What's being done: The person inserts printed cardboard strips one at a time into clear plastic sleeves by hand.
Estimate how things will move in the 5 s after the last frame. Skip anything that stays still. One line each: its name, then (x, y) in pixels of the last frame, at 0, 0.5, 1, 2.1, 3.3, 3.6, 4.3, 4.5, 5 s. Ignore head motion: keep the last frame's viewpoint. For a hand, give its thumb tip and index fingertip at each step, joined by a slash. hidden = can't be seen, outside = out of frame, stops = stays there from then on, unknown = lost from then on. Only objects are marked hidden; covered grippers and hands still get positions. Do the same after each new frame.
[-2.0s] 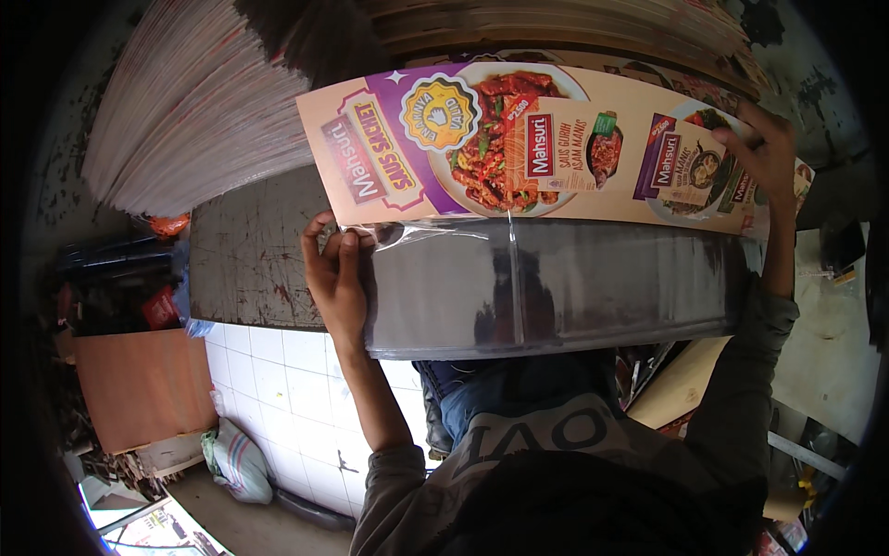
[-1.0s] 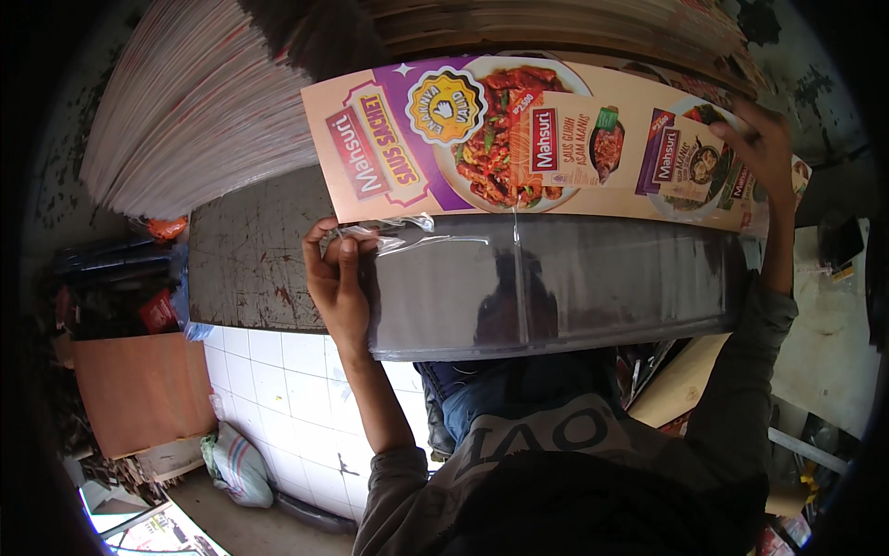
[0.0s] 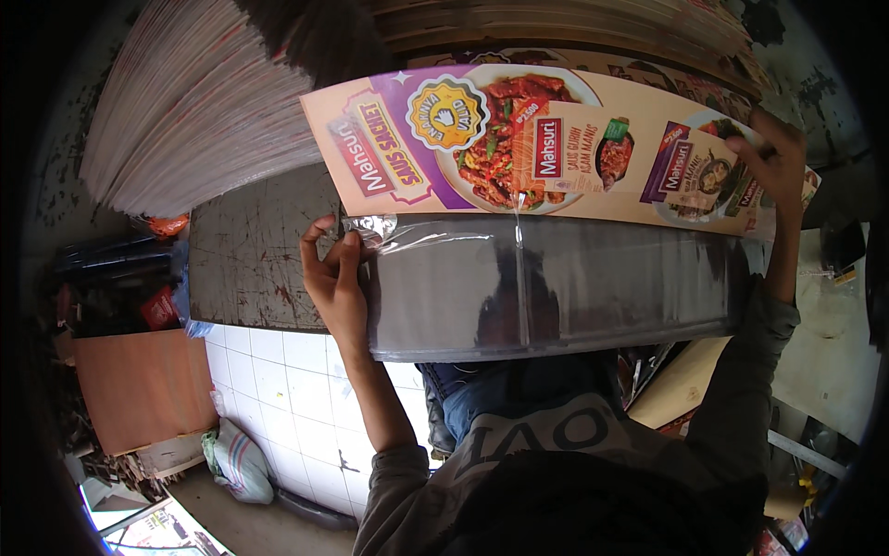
printed Mahsuri cardboard strip: (575, 145) (577, 144) (578, 151) (570, 174) (592, 192) stops
clear plastic sleeve: (565, 284) (567, 283) (567, 285) (566, 284) (589, 277) stops
left hand: (348, 236)/(330, 218) (350, 236)/(334, 219) (349, 235)/(337, 219) (351, 227)/(340, 208) (463, 222)/(429, 146) (455, 216)/(420, 142) (448, 207)/(411, 138) stops
right hand: (730, 136)/(749, 123) (728, 135)/(743, 122) (733, 144)/(741, 118) (686, 138)/(705, 125) (725, 202)/(738, 157) stops

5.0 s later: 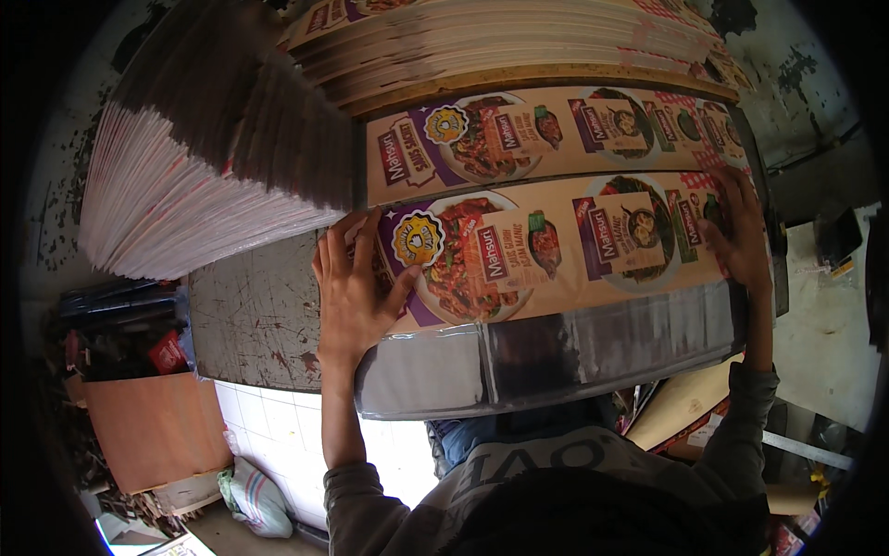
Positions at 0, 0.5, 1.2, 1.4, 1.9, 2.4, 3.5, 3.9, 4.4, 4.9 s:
printed Mahsuri cardboard strip: (558, 249) (559, 253) (560, 263) (560, 264) (560, 268) (560, 272) (559, 276) stops
left hand: (415, 269)/(373, 212) (407, 265)/(373, 215) (392, 251)/(363, 223) (391, 250)/(364, 227) (388, 250)/(365, 232) (387, 251)/(365, 235) (380, 256)/(365, 245) (393, 260)/(373, 238) (394, 253)/(375, 236) (383, 248)/(374, 241)
right hand: (701, 221)/(716, 168) (702, 222)/(719, 172) (702, 219)/(721, 178) (702, 219)/(721, 181) (704, 217)/(723, 184) (704, 216)/(724, 186) stops

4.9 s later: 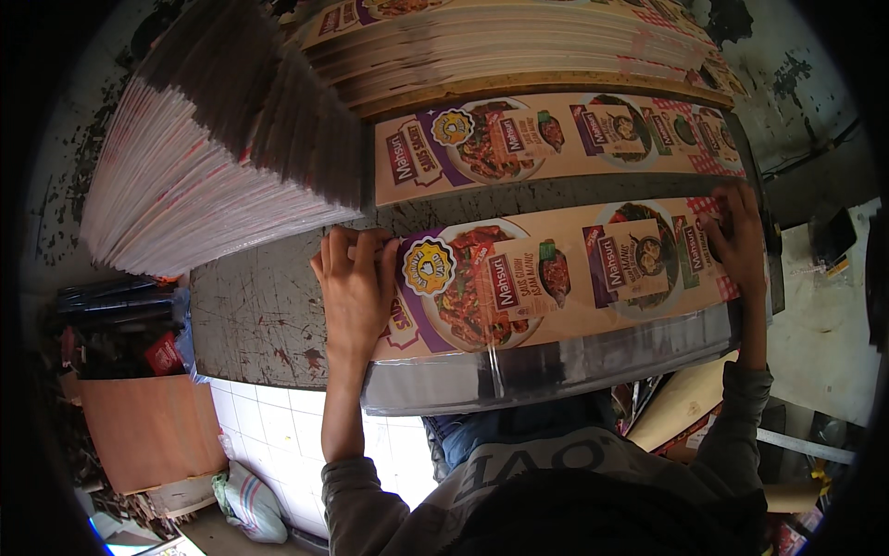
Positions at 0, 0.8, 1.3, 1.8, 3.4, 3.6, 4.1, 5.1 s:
printed Mahsuri cardboard strip: (561, 277) (562, 282) (563, 286) (564, 287) (563, 287) (562, 288) (564, 291) (564, 296)
left hand: (390, 246)/(382, 239) (388, 242)/(377, 245) (390, 243)/(379, 247) (392, 249)/(380, 250) (406, 279)/(389, 249) (404, 278)/(388, 251) (404, 276)/(386, 255) (399, 271)/(374, 267)

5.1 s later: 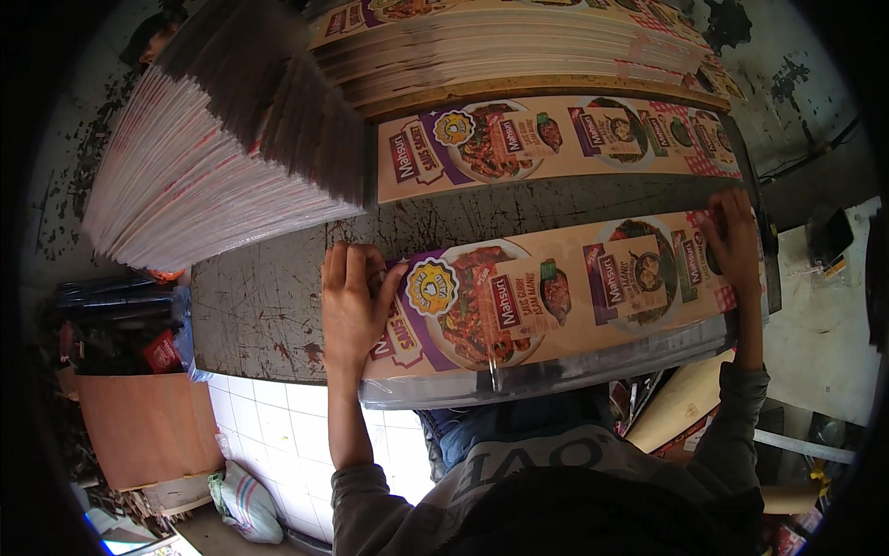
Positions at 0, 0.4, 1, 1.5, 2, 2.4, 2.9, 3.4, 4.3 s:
left hand: (400, 268)/(375, 263) (400, 267)/(373, 266) (396, 266)/(372, 266) (395, 266)/(374, 267) (397, 268)/(375, 266) (405, 287)/(387, 263) (400, 300)/(385, 266) (399, 295)/(387, 266) (416, 308)/(405, 265)
right hand: (701, 215)/(714, 205) (701, 215)/(715, 207) (702, 214)/(714, 208) (701, 213)/(714, 209) (702, 212)/(714, 210) (713, 224)/(720, 214) (701, 244)/(710, 216) (702, 244)/(713, 221) (720, 269)/(710, 247)

